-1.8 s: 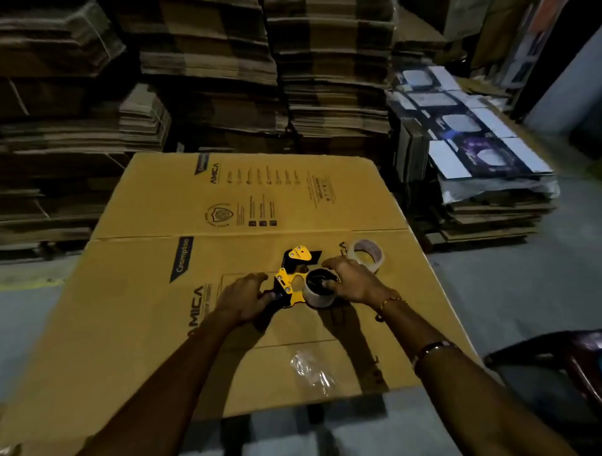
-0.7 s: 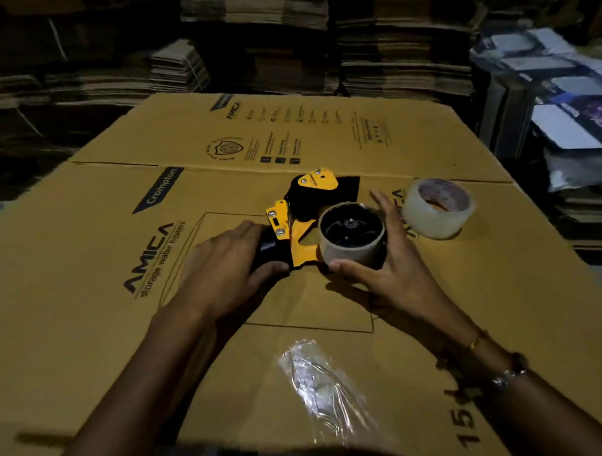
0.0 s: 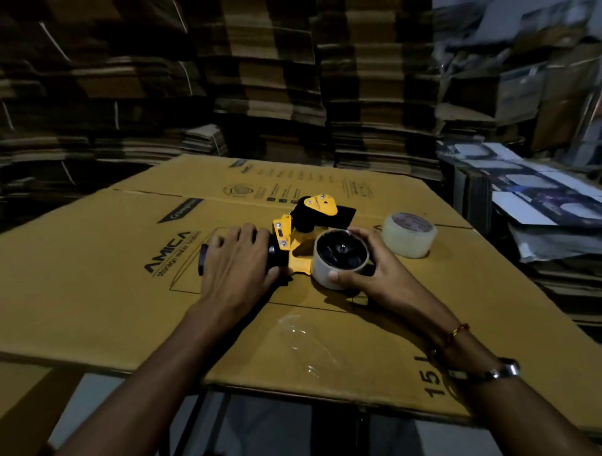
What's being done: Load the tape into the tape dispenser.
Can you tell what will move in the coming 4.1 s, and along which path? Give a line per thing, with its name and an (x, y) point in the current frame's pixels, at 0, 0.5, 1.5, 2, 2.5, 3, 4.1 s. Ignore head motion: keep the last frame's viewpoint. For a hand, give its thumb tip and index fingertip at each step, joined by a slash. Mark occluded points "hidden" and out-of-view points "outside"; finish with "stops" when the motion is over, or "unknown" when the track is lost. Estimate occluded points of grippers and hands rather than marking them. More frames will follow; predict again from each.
yellow and black tape dispenser: (297, 243) (299, 246) (302, 259) (290, 255) (288, 246) (298, 258) (285, 260)
nearly empty tape roll: (340, 260) (346, 265) (349, 251) (330, 247) (352, 252) (345, 267) (337, 289)
left hand: (291, 266)/(268, 238) (267, 280)/(258, 252) (318, 303)/(291, 249) (331, 304)/(287, 242) (328, 339)/(294, 259) (276, 326)/(275, 261) (297, 298)/(285, 285)
right hand: (332, 276)/(344, 228) (326, 295)/(350, 232) (357, 269)/(375, 225) (317, 250)/(309, 242) (289, 255)/(269, 254) (365, 253)/(371, 223) (326, 311)/(343, 264)

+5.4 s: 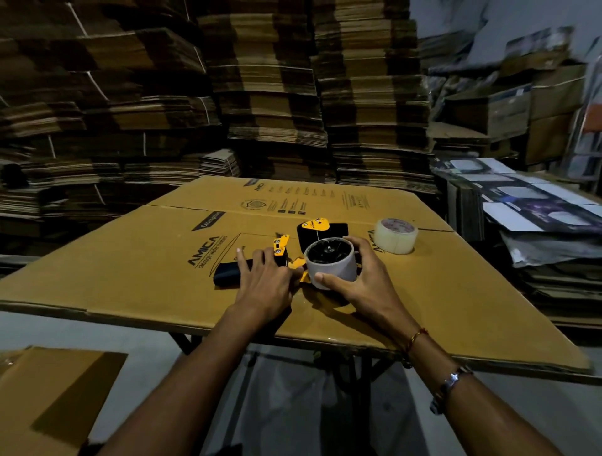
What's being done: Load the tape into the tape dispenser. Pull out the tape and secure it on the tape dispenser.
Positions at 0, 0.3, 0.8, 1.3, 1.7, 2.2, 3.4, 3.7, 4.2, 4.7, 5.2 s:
yellow and black tape dispenser: (293, 256) (294, 256) (296, 257) (298, 256) (299, 255) (296, 252) (286, 252) (279, 258) stops
nearly empty tape roll: (330, 262) (334, 269) (332, 279) (332, 269) (334, 266) (339, 260) (426, 271) (415, 275) (394, 280) (389, 284) (426, 270)
left hand: (300, 278)/(302, 266) (303, 280)/(306, 267) (297, 286)/(309, 276) (298, 287)/(312, 272) (301, 287)/(314, 269) (306, 285)/(315, 269) (312, 293)/(315, 265) (381, 276)/(385, 283) (363, 271)/(370, 279) (348, 262)/(359, 265) (376, 293)/(375, 299)
right hand: (318, 276)/(340, 237) (315, 286)/(344, 234) (314, 293)/(333, 247) (317, 281)/(345, 240) (317, 274)/(348, 237) (316, 270)/(349, 235) (413, 259)/(395, 259) (396, 272)/(379, 277) (382, 284)/(375, 288) (382, 286)/(376, 292) (415, 265)/(406, 274)

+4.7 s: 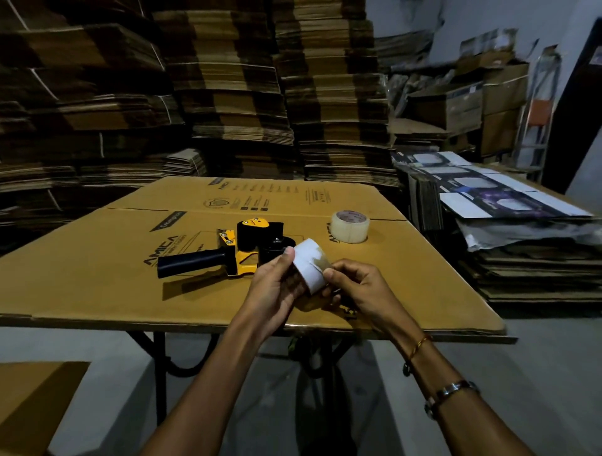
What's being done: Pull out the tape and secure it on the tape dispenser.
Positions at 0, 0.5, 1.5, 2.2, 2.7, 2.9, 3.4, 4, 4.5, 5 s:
nearly empty tape roll: (311, 265) (338, 250) (395, 258) (381, 261) stops
full clear tape roll: (350, 227) (350, 227) (350, 227) (347, 227) (323, 211) (312, 224) (306, 234) (303, 245) (295, 224) (273, 234)
left hand: (295, 252)/(307, 254) (322, 278)/(321, 284) (365, 254)/(354, 241) (336, 264)/(334, 258) (309, 239)/(295, 214) (303, 233)/(293, 215) (286, 234)/(284, 231) (274, 233)/(276, 225) (245, 211)/(248, 213) (226, 256)/(219, 240)
right hand: (326, 271)/(322, 278) (355, 251)/(348, 259) (398, 244)/(404, 237) (340, 226)/(353, 228) (338, 214)/(340, 225) (329, 229)/(336, 239) (324, 243)/(331, 247) (315, 237)/(321, 245) (295, 224)/(312, 221) (271, 235)/(284, 230)

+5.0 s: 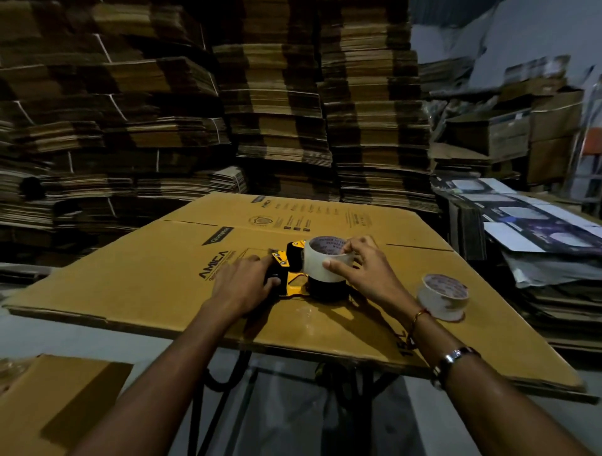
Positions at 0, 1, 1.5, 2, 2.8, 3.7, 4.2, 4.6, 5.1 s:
yellow and black tape dispenser: (288, 273) (288, 273) (288, 273) (287, 275) (290, 275) (297, 260) stops
full clear tape roll: (327, 259) (326, 269) (327, 270) (326, 272) (328, 281) stops
left hand: (279, 276)/(272, 260) (279, 276)/(277, 258) (278, 278)/(277, 258) (280, 280)/(277, 259) (288, 278)/(276, 257) (333, 293)/(325, 271) (316, 285)/(326, 270) (330, 285)/(325, 272) (330, 285)/(326, 271)
right hand: (327, 260)/(338, 256) (329, 270)/(339, 270) (327, 273)/(337, 261) (318, 260)/(333, 239) (364, 270)/(353, 265) (351, 288)/(352, 271) (350, 285)/(352, 276) (352, 279)/(350, 281) (350, 285)/(351, 283)

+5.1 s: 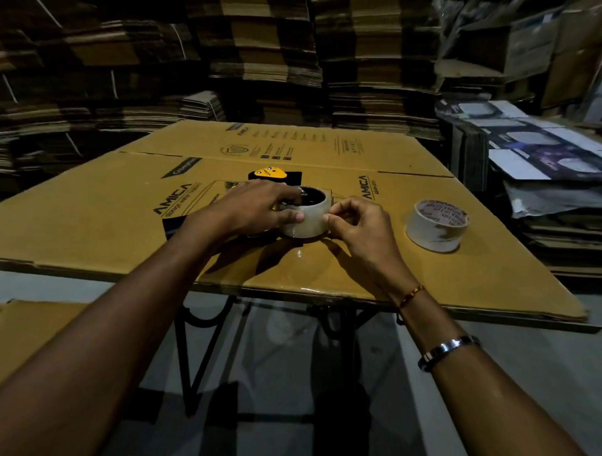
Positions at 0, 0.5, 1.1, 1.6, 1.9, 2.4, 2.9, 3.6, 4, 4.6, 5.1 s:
yellow and black tape dispenser: (266, 186) (266, 185) (265, 185) (255, 207) (260, 217) (272, 227) (294, 223) (307, 227) stops
full clear tape roll: (307, 212) (305, 212) (306, 212) (302, 212) (301, 212) (295, 202) (294, 198) (303, 195) (301, 195) stops
left hand: (303, 215)/(301, 199) (303, 214)/(300, 202) (302, 216)/(301, 198) (246, 219)/(238, 182) (274, 243)/(246, 200) (342, 248)/(285, 205) (321, 236)/(325, 216) (290, 206)/(288, 202) (291, 219)/(286, 206) (294, 222)/(280, 202) (294, 226)/(283, 218)
right hand: (328, 215)/(330, 213) (329, 212)/(328, 221) (331, 217)/(328, 216) (328, 221)/(329, 217) (320, 223)/(319, 222) (320, 187)/(304, 213) (319, 214)/(318, 199) (319, 242)/(323, 200) (319, 245)/(323, 194) (320, 245)/(317, 190) (321, 245)/(313, 190)

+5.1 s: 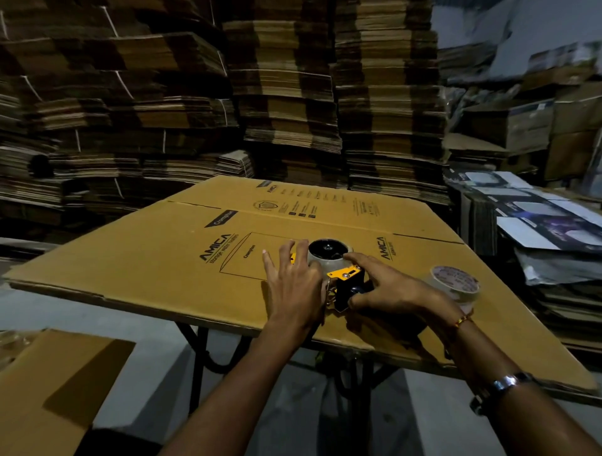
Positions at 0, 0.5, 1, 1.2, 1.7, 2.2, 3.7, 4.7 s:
yellow and black tape dispenser: (335, 280) (333, 281) (333, 280) (332, 280) (331, 280) (329, 284) (328, 285) (321, 284)
left hand: (325, 281)/(314, 273) (328, 278)/(312, 266) (322, 269)/(315, 264) (321, 269)/(315, 262) (322, 270)/(315, 267) (323, 276)/(320, 276) (320, 270)/(316, 264) (305, 295)/(302, 291)
right hand: (348, 301)/(342, 251) (348, 300)/(340, 253) (345, 300)/(342, 250) (345, 300)/(341, 246) (333, 256)/(326, 253) (339, 256)/(330, 253) (342, 254)/(336, 258) (341, 255)/(330, 251)

